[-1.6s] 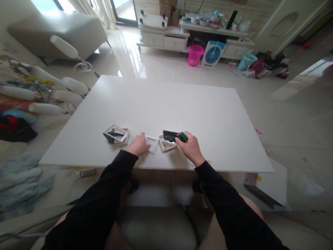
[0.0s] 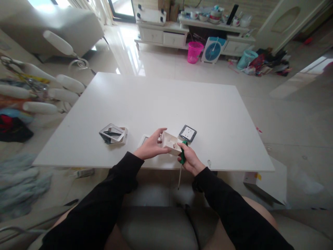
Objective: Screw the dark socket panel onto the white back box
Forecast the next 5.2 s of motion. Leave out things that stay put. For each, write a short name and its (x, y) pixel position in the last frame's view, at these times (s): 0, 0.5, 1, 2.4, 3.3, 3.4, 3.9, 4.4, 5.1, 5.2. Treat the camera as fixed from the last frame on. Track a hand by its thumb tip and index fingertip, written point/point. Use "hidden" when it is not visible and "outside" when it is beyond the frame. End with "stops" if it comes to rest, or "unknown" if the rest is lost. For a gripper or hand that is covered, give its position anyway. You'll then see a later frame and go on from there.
green-handled screwdriver: (183, 157) (179, 155) (181, 155) (186, 152) (188, 149) (187, 149) (186, 153) (189, 152) (191, 150) (191, 150)
white back box: (171, 144) (169, 142) (169, 140) (171, 140) (171, 153) (170, 153) (171, 153) (170, 152) (172, 147) (172, 147)
left hand: (170, 149)/(169, 131) (169, 151)/(168, 132) (159, 148)/(168, 133) (164, 140)/(163, 134) (162, 149)/(166, 143) (163, 149)/(165, 143) (169, 162)/(170, 145) (165, 161)/(170, 144) (167, 156)/(172, 141) (168, 157)/(172, 140)
right hand: (176, 143)/(177, 145) (174, 142)/(177, 146) (175, 142)/(177, 140) (180, 141)/(180, 139) (182, 142)/(183, 140) (182, 142)/(183, 141) (179, 145)/(182, 141) (186, 143)/(191, 139) (189, 137)/(192, 138) (189, 137)/(192, 138)

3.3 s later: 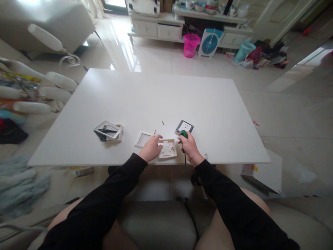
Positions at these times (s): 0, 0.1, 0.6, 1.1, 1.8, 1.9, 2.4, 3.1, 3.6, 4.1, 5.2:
dark socket panel: (185, 128) (185, 128) (185, 128) (185, 128) (181, 132) (181, 132) (170, 139) (164, 137) (168, 135) (168, 141) (169, 142)
left hand: (159, 145)/(162, 139) (160, 145)/(162, 139) (166, 157)/(167, 141) (162, 156)/(167, 140) (164, 152)/(169, 137) (165, 152)/(169, 135) (166, 152)/(174, 130) (170, 147)/(162, 131) (170, 144)/(163, 125) (165, 151)/(165, 134) (166, 153)/(165, 138)
right hand: (179, 137)/(180, 135) (179, 137)/(180, 136) (175, 140)/(178, 137) (183, 138)/(188, 134) (185, 132)/(188, 133) (185, 132)/(188, 133) (178, 140)/(180, 140) (174, 137)/(175, 136) (177, 133)/(179, 132) (175, 137)/(177, 134) (176, 141)/(177, 139)

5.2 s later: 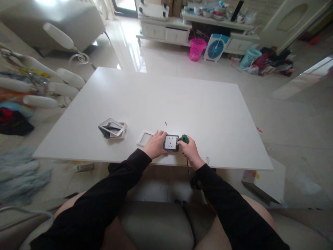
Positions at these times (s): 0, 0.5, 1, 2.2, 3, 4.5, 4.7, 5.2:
green-handled screwdriver: (186, 142) (189, 139) (188, 138) (183, 141) (186, 138) (192, 132) stops
small metal screw: (158, 131) (158, 131) (158, 131) (160, 133) hidden (168, 138) stops
left hand: (167, 153)/(168, 139) (167, 153)/(168, 139) (169, 155)/(167, 141) (160, 141)/(159, 142) (156, 141)/(159, 140) (165, 141)/(167, 142) (167, 141)/(167, 142) (167, 142)/(170, 140)
right hand: (179, 142)/(179, 140) (183, 136)/(185, 137) (181, 137)/(184, 138) (179, 142)/(180, 142) (181, 138)/(181, 137) (203, 122)/(203, 129) (202, 122)/(202, 129) (199, 123)/(200, 128)

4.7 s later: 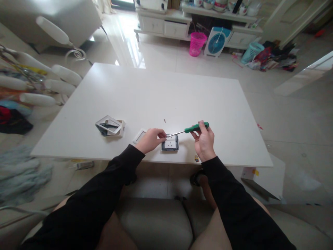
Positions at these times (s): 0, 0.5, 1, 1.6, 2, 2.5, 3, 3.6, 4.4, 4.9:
green-handled screwdriver: (190, 129) (189, 129) (189, 129) (190, 129) (189, 128) (192, 123) (191, 123) (179, 125) stops
left hand: (165, 139)/(166, 139) (165, 140)/(168, 137) (164, 140)/(169, 137) (164, 139)/(167, 135) (164, 139)/(169, 137) (170, 140)/(174, 135) (176, 137)/(177, 131) (180, 133)/(181, 130) (178, 134)/(179, 131) (178, 134)/(179, 133)
right hand: (201, 119)/(201, 126) (198, 119)/(199, 125) (200, 119)/(199, 124) (201, 119)/(201, 125) (199, 119)/(199, 122) (190, 121)/(204, 112) (186, 123)/(200, 114) (178, 132)/(187, 115) (174, 152)/(174, 137) (173, 151)/(173, 137)

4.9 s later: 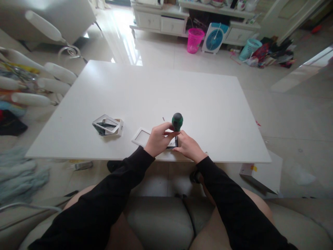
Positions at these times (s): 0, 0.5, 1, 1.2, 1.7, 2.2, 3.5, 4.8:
left hand: (178, 132)/(178, 131) (178, 132)/(178, 131) (177, 133)/(178, 131) (178, 134)/(179, 133) (180, 135)/(178, 134) (180, 137)/(181, 135) (180, 133)/(178, 131) (180, 129)/(183, 116)

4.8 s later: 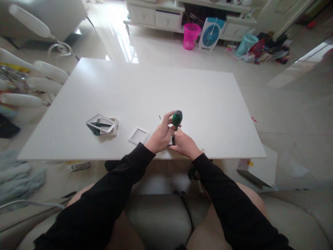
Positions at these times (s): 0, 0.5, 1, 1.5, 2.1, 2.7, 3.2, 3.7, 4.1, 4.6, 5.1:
left hand: (175, 127)/(178, 114) (180, 130)/(176, 123) (179, 130)/(176, 118) (176, 128)/(177, 122) (177, 129)/(177, 119) (178, 129)/(178, 122) (178, 129)/(175, 120) (178, 129)/(180, 122) (181, 131)/(174, 127) (181, 133)/(177, 128) (180, 131)/(179, 127)

